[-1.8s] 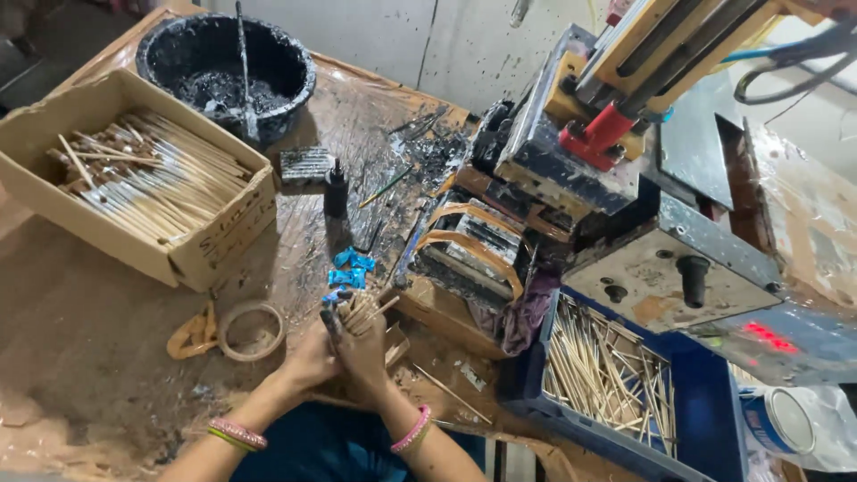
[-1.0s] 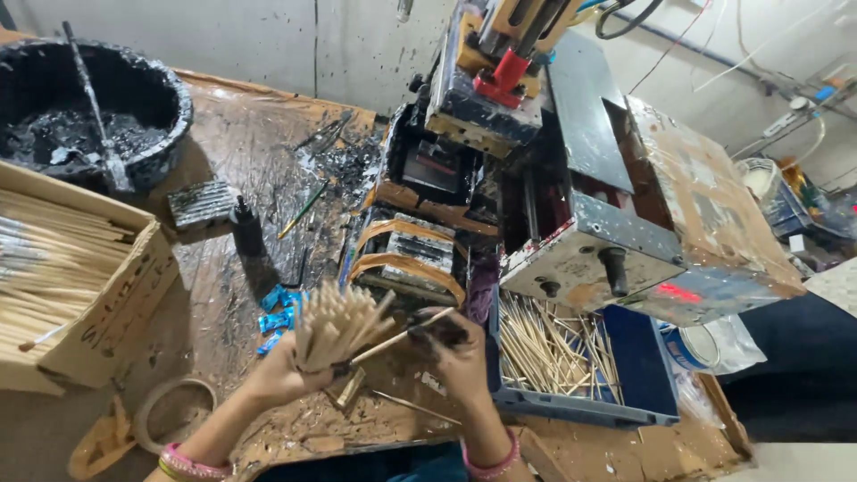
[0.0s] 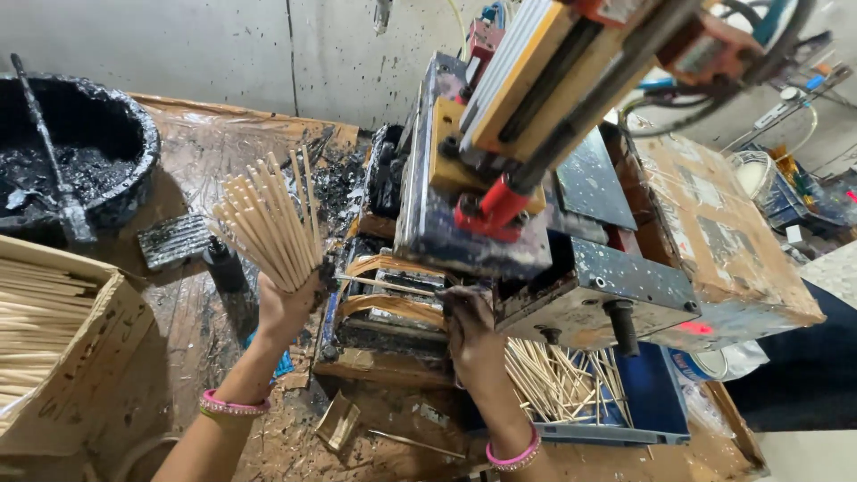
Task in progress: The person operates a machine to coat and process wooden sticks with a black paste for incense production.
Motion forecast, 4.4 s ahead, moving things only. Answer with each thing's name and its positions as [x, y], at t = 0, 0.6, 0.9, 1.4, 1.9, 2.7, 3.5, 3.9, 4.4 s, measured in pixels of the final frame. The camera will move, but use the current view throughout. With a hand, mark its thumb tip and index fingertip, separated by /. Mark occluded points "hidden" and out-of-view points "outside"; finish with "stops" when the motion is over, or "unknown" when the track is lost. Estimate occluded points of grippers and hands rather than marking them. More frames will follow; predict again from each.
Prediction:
bundle of wooden-handled brushes: [274, 230] [294, 303] [293, 217] [286, 227] [207, 330] [281, 205] [227, 280] [239, 402] [265, 232]
thin wooden brush: [391, 285] [388, 302] [383, 295] [377, 287] [367, 451] [372, 481] stops
thin wooden brush: hidden hidden hidden hidden hidden [384, 272] [396, 337] hidden hidden
thin wooden brush: hidden hidden hidden hidden hidden hidden hidden [346, 383] [375, 310]
left hand: [315, 273]/[315, 266] [321, 283]/[321, 284] [319, 273]/[318, 272] [318, 271]/[322, 267] [253, 376]/[256, 370] [317, 260]/[317, 261] [271, 323]/[271, 311] [274, 443]/[283, 428] [295, 289]/[298, 278]
right hand: [453, 319]/[447, 294] [456, 335]/[445, 304] [452, 331]/[445, 302] [452, 323]/[447, 304] [441, 448]/[426, 428] [452, 309]/[435, 280] [472, 366]/[472, 348] [492, 429]/[499, 400] [452, 354]/[427, 322]

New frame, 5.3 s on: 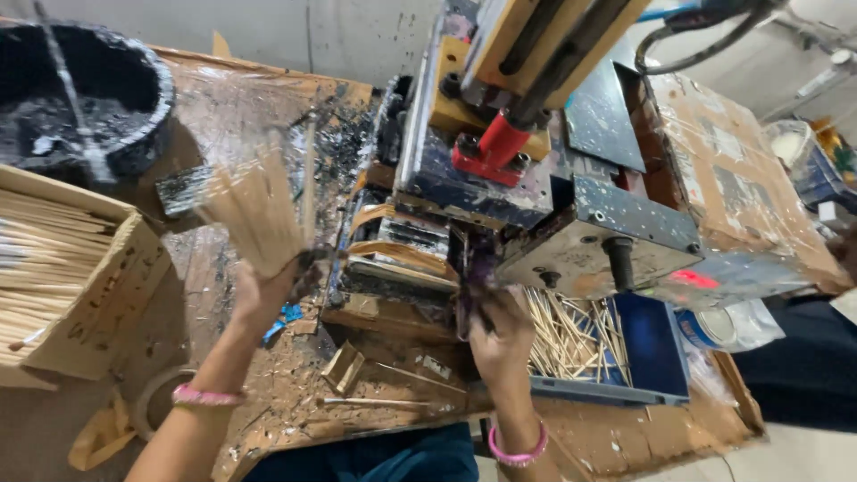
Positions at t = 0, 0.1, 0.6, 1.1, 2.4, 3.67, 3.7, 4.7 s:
bundle of wooden-handled brushes: [261, 217] [210, 251] [321, 294] [299, 156] [339, 312] [207, 256] [194, 266] [306, 152]
thin wooden brush: [402, 272] [471, 261] hidden hidden hidden hidden hidden hidden
thin wooden brush: hidden hidden [424, 333] [398, 223] hidden hidden hidden hidden
thin wooden brush: hidden hidden hidden hidden [415, 350] [442, 291] [467, 286] hidden
left hand: [292, 259]/[293, 255] [262, 298]/[258, 284] [328, 336]/[343, 315] [334, 209]/[337, 203] [326, 358]/[342, 332] [252, 295]/[232, 273] [245, 305]/[229, 285] [333, 205]/[337, 205]
right hand: [476, 301]/[469, 282] [508, 337]/[508, 322] [466, 334]/[466, 323] [463, 270]/[461, 250] [465, 348]/[464, 339] [494, 332]/[496, 312] [506, 342]/[510, 323] [455, 262]/[449, 237]

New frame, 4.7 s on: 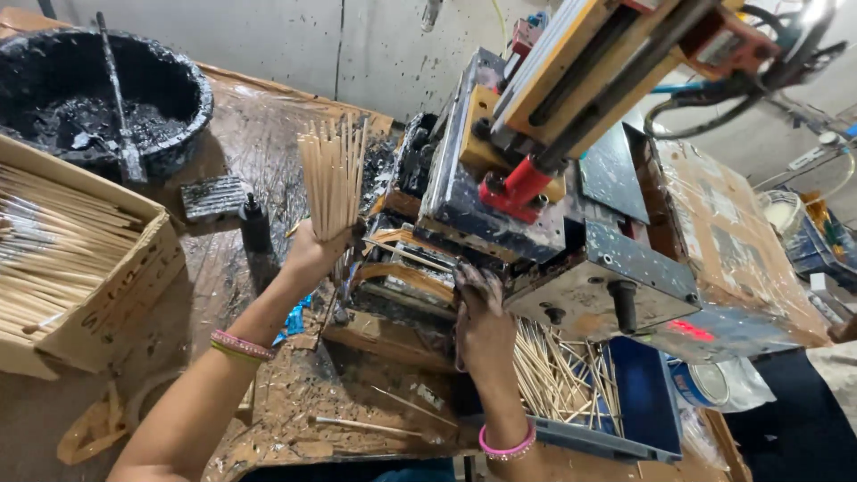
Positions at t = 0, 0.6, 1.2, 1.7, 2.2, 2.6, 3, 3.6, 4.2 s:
bundle of wooden-handled brushes: [332, 181] [297, 263] [367, 421] [329, 184] [313, 196] [202, 275] [363, 361] [326, 189] [283, 243]
thin wooden brush: [408, 256] [410, 298] hidden hidden hidden hidden hidden hidden hidden
thin wooden brush: hidden hidden hidden hidden hidden hidden [424, 394] [415, 260] [416, 303]
left hand: [350, 233]/[354, 233] [319, 313]/[321, 310] [327, 444]/[337, 423] [345, 234]/[346, 238] [344, 242]/[348, 238] [250, 320]/[249, 311] [330, 402]/[343, 389] [349, 233]/[354, 234] [307, 287]/[309, 286]
right hand: [463, 298]/[459, 274] [477, 333]/[477, 314] [443, 407]/[442, 385] [463, 302]/[454, 275] [465, 298]/[462, 283] [515, 388]/[522, 372] [461, 397]/[461, 379] [467, 305]/[462, 279] [477, 338]/[475, 320]

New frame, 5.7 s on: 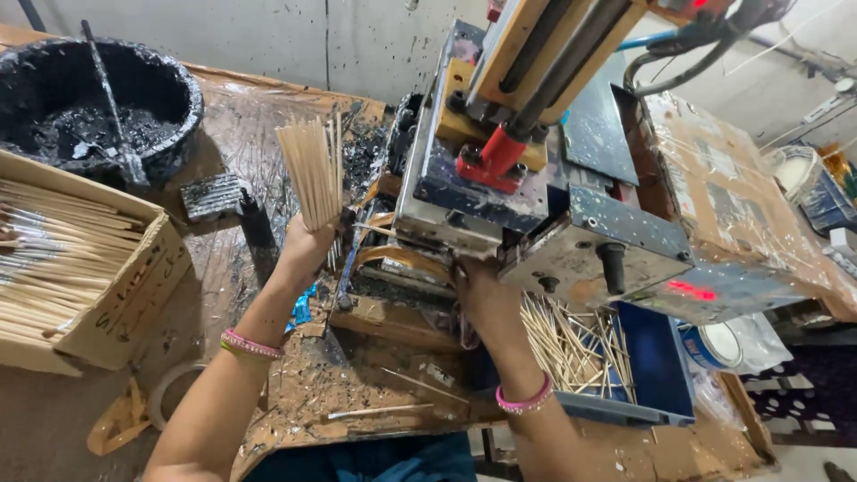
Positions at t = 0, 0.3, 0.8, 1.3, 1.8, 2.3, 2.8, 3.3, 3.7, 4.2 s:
bundle of wooden-handled brushes: [313, 174] [266, 229] [369, 342] [324, 155] [318, 174] [236, 283] [299, 209] [327, 171] [315, 176] [252, 307]
thin wooden brush: [382, 232] [405, 274] hidden hidden hidden hidden hidden hidden hidden hidden
thin wooden brush: hidden hidden [424, 368] [401, 230] [399, 234] hidden hidden hidden hidden hidden
thin wooden brush: hidden hidden hidden hidden hidden [308, 267] [399, 285] [413, 236] [412, 233] hidden
left hand: [334, 221]/[339, 223] [292, 270]/[294, 260] [334, 376]/[351, 364] [340, 202]/[342, 212] [338, 225]/[346, 220] [275, 318]/[275, 304] [325, 256]/[329, 251] [350, 219]/[353, 224] [340, 223]/[346, 223] [291, 346]/[300, 333]
right hand: [459, 272]/[459, 256] [474, 309]/[472, 288] [476, 371]/[473, 356] [457, 272]/[447, 243] [459, 266]/[456, 254] [535, 375]/[543, 357] [468, 314]/[456, 294] [472, 272]/[465, 249] [466, 268]/[466, 251] [511, 376]/[515, 359]

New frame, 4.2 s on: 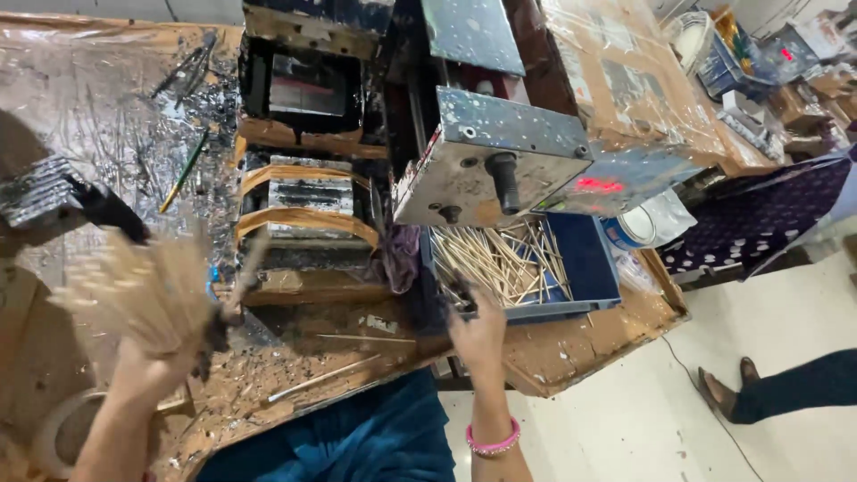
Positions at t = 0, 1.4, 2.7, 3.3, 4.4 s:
bundle of wooden-handled brushes: [141, 295] [184, 243] [192, 120] [150, 222] [189, 123]
thin wooden brush: [248, 272] [301, 190] hidden hidden hidden
thin wooden brush: hidden hidden [313, 177] [334, 223] hidden
left hand: [204, 325]/[211, 310] [237, 271]/[241, 271] [250, 165]/[252, 162] [213, 251]/[217, 241] [251, 164]/[249, 159]
right hand: [453, 304]/[454, 286] [383, 228]/[379, 209] [393, 208]/[377, 184] [411, 254]/[405, 232] [390, 207]/[373, 180]

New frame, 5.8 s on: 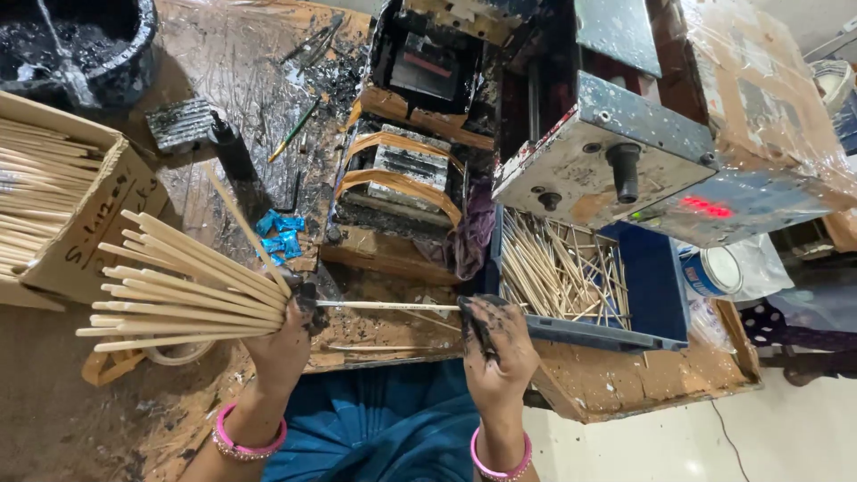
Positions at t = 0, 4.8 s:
bundle of wooden-handled brushes: [194, 295] [340, 277]
left hand: [295, 302]/[277, 281] [338, 318]/[338, 299]

